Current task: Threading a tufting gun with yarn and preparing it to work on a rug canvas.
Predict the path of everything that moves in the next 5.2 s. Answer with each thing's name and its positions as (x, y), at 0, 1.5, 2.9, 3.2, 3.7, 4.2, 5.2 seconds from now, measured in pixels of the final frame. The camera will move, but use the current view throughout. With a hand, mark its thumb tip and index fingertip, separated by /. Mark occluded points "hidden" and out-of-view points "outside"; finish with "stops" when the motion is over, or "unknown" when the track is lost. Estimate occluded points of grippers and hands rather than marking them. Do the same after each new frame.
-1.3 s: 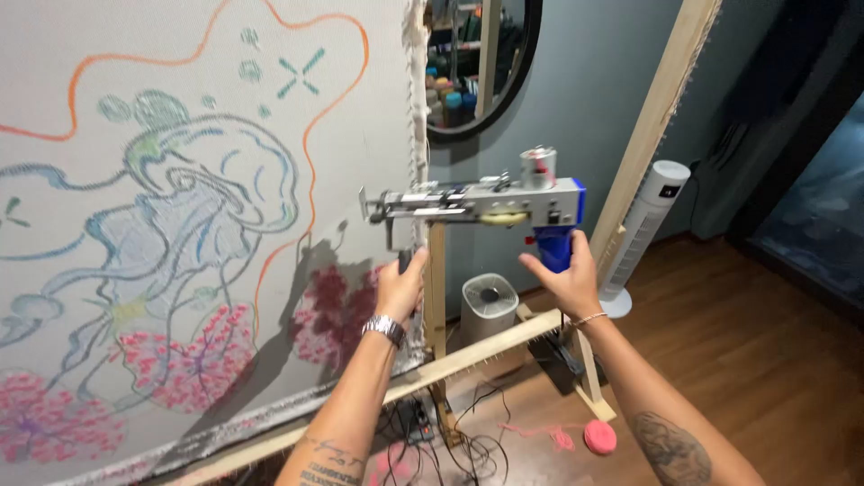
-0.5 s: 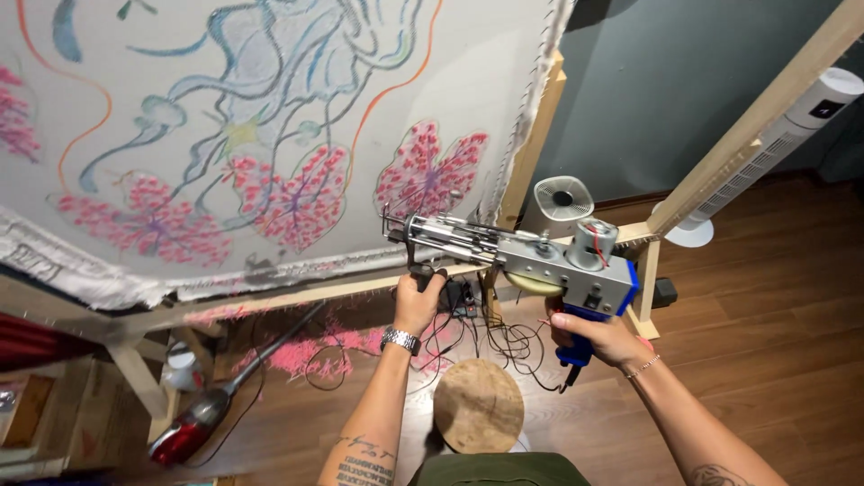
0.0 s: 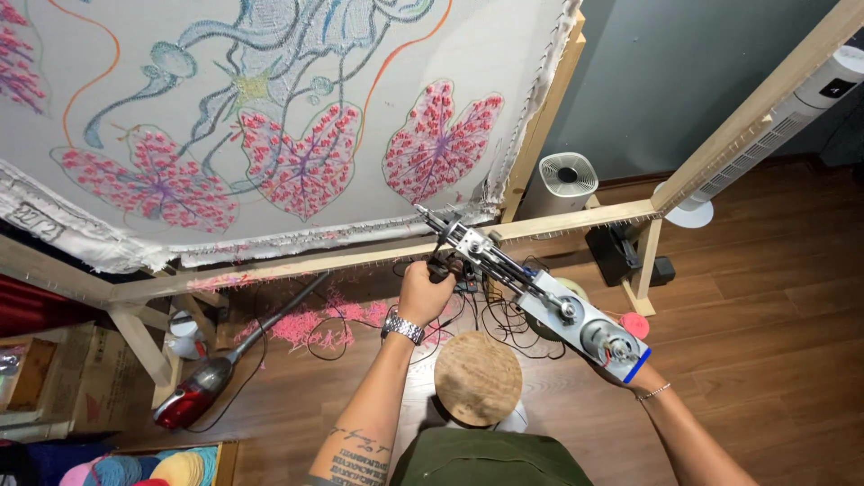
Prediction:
silver and blue tufting gun: (540, 294) (538, 309) (541, 306) (538, 307) (554, 290) (562, 288) (558, 297)
left hand: (458, 270)/(453, 275) (457, 278)/(449, 287) (460, 282)/(448, 295) (460, 282)/(449, 298) (467, 281)/(460, 296) (471, 283)/(467, 298) (471, 289)/(467, 305)
right hand: (578, 345)/(575, 317) (570, 360)/(568, 325) (574, 364)/(572, 329) (582, 374)/(574, 343) (579, 352)/(565, 344) (593, 350)/(571, 342) (585, 366)/(574, 354)

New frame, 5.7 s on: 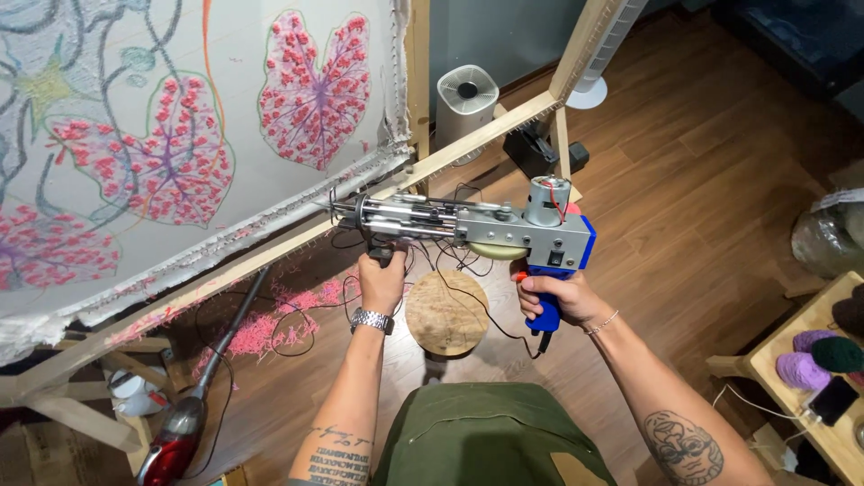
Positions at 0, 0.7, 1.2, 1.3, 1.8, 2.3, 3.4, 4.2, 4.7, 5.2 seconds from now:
silver and blue tufting gun: (483, 227) (537, 289) (600, 344) (601, 354) (673, 343) (495, 184) (98, 199) (219, 282) (267, 280) (337, 214)
black power cord: (489, 313) (489, 313) (489, 313) (489, 313) (678, 466) (528, 342) (597, 377) (658, 353) (630, 365) (591, 326)
left hand: (400, 247)/(400, 263) (463, 258)/(459, 267) (533, 303)/(518, 311) (539, 311)/(533, 313) (602, 301)/(594, 306) (440, 190)/(442, 209) (98, 189)/(140, 200) (197, 217)/(219, 214) (264, 240)/(280, 230) (299, 214)/(303, 217)
right hand: (525, 285)/(518, 280) (582, 347)/(584, 310) (629, 409)/(625, 389) (641, 425)/(637, 406) (705, 449)/(707, 437) (649, 417)/(651, 405) (733, 381)/(731, 391) (770, 148)/(736, 158) (651, 220)/(638, 229) (642, 260)/(621, 239)

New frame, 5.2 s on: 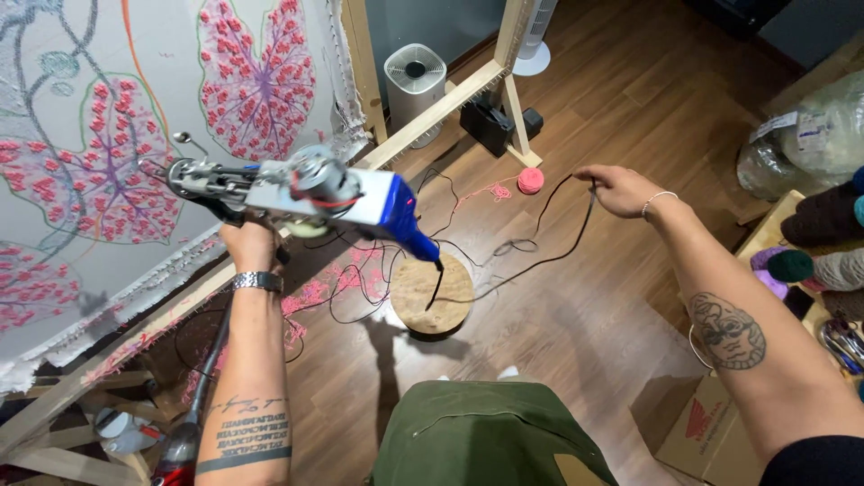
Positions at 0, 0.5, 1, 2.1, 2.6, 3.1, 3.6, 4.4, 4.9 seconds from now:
silver and blue tufting gun: (297, 196) (355, 192) (382, 199) (80, 267) (215, 283) (205, 281) (246, 283) (293, 290) (286, 284)
black power cord: (560, 254) (542, 181) outside (454, 156) (388, 133) (360, 112) (395, 61) (406, 74) (404, 70)
left hand: (257, 201)/(262, 205) (329, 127)/(340, 132) (428, 98)/(440, 114) (231, 115)/(265, 103) (325, 139)/(347, 126) (313, 130)/(313, 163) (326, 129)/(349, 151) (358, 156)/(371, 164) (339, 148)/(346, 165)
right hand: (598, 188)/(575, 172) (522, 60)/(514, 53) outside (453, 137)/(445, 135) (393, 91)/(382, 96) (445, 142)/(457, 146) (390, 186)/(363, 160) (360, 138)/(369, 146) (425, 137)/(420, 141)

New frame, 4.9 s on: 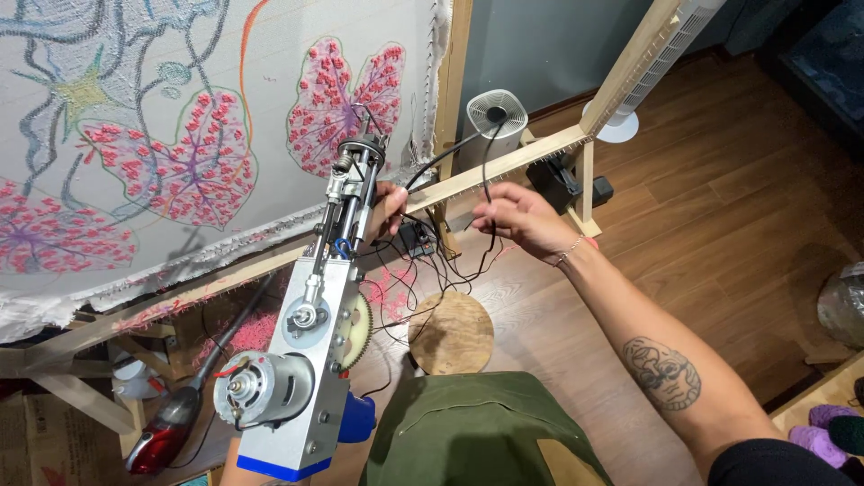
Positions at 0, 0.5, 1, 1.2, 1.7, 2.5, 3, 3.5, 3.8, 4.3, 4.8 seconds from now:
silver and blue tufting gun: (317, 304) (344, 295) (281, 284) (270, 286) (285, 299) (354, 241) (434, 185) (478, 208) (492, 221) (521, 248) (589, 298)
black power cord: (483, 162) (454, 206) (440, 259) (437, 263) (444, 195) (583, 316) (518, 338) stops
left hand: (403, 189)/(405, 205) (397, 170)/(405, 185) (422, 179)/(436, 196) (414, 188)/(425, 207) (409, 203)/(424, 187) (334, 171)/(330, 178) (355, 172)/(357, 180) (411, 184)/(406, 203) (415, 187)/(411, 211) (449, 201)/(446, 201) (516, 236)/(519, 224)
right hand: (487, 205)/(481, 206) (451, 246)/(432, 250) (417, 247)/(418, 207) (423, 226)/(418, 183) (466, 186)/(469, 190) (589, 238)/(580, 242) (499, 298)/(486, 251) (501, 278)/(508, 277) (511, 291)/(513, 277) (523, 318)/(527, 312) (597, 369)/(594, 373)

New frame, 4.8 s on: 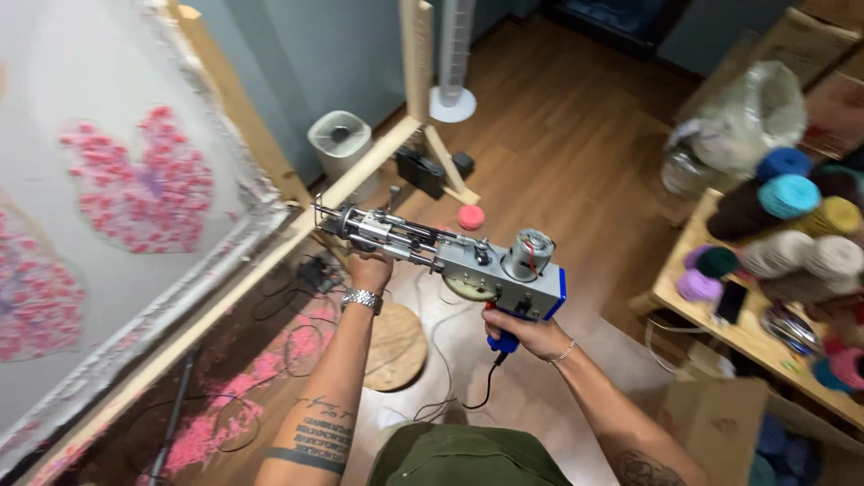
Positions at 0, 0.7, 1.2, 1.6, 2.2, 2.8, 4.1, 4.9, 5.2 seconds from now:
silver and blue tufting gun: (462, 259) (621, 315) (575, 292) (612, 315) (588, 325) (602, 319) (632, 332) (588, 326) (593, 311)
black power cord: (452, 402) (452, 402) (452, 402) (569, 302) (561, 305) hidden (586, 267) (594, 374) (591, 378)
cardboard box of yarn: (749, 432) (749, 432) (749, 432) (751, 403) (706, 396) (723, 407) (793, 437) (853, 411) (853, 411)
emerald green yarn ball: hidden (804, 470) (804, 470) (804, 470) (804, 470) (804, 470) (804, 470) (778, 483) outside
left hand: (384, 237)/(382, 226) (561, 282)/(552, 289) (623, 246)/(610, 249) (632, 265)/(621, 258) (618, 286)/(612, 287) (633, 282)/(630, 286) (692, 313)/(681, 320) (631, 306)/(618, 310) (634, 307)/(619, 311)
right hand: (486, 317)/(489, 322) (655, 385)/(666, 359) (645, 386)/(659, 339) (703, 431)/(703, 433) (675, 464)/(683, 468) (710, 474)/(723, 471) outside outside outside

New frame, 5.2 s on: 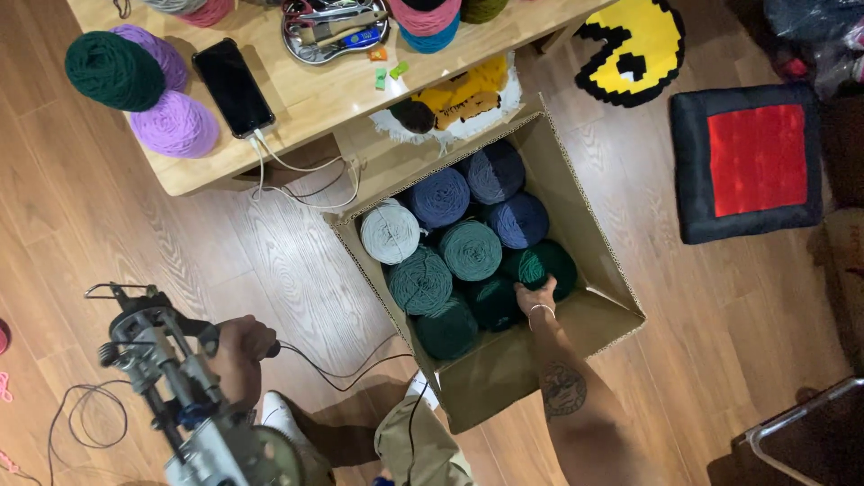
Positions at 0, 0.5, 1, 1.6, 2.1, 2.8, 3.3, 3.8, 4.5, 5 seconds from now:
silver and blue tufting gun: (196, 425) (137, 420) (84, 422) (91, 419) (100, 411) (197, 463) (273, 436) (230, 404) (67, 478) outside
black power cord: (337, 385) (317, 394) (299, 400) (304, 405) (300, 409) outside outside outside (157, 364) outside
emerald green yarn ball: (543, 267) (530, 268) (408, 273) (440, 283) (543, 263) (552, 284) (552, 284) (552, 284) hidden hidden
dark green yarn ball: (113, 70) (113, 70) (113, 70) (113, 70) (113, 70) (113, 70) (113, 70) (113, 70) (160, 60) outside
left hand: (246, 319)/(237, 349) (226, 323)/(218, 358) (209, 314)/(201, 350) (215, 318)/(198, 359) (212, 332)/(213, 363) (235, 347)/(226, 386) (233, 334)/(224, 362) (177, 314)/(182, 321) (89, 367)/(120, 396) outside
right hand: (514, 287)/(551, 275) (537, 276)/(551, 278) (443, 298)/(450, 273) (453, 310)/(464, 283) (529, 273)/(555, 271) (521, 293)/(533, 285) (509, 300)/(533, 292) (457, 218)/(466, 208) (291, 132)/(281, 81) (155, 180)/(164, 175)

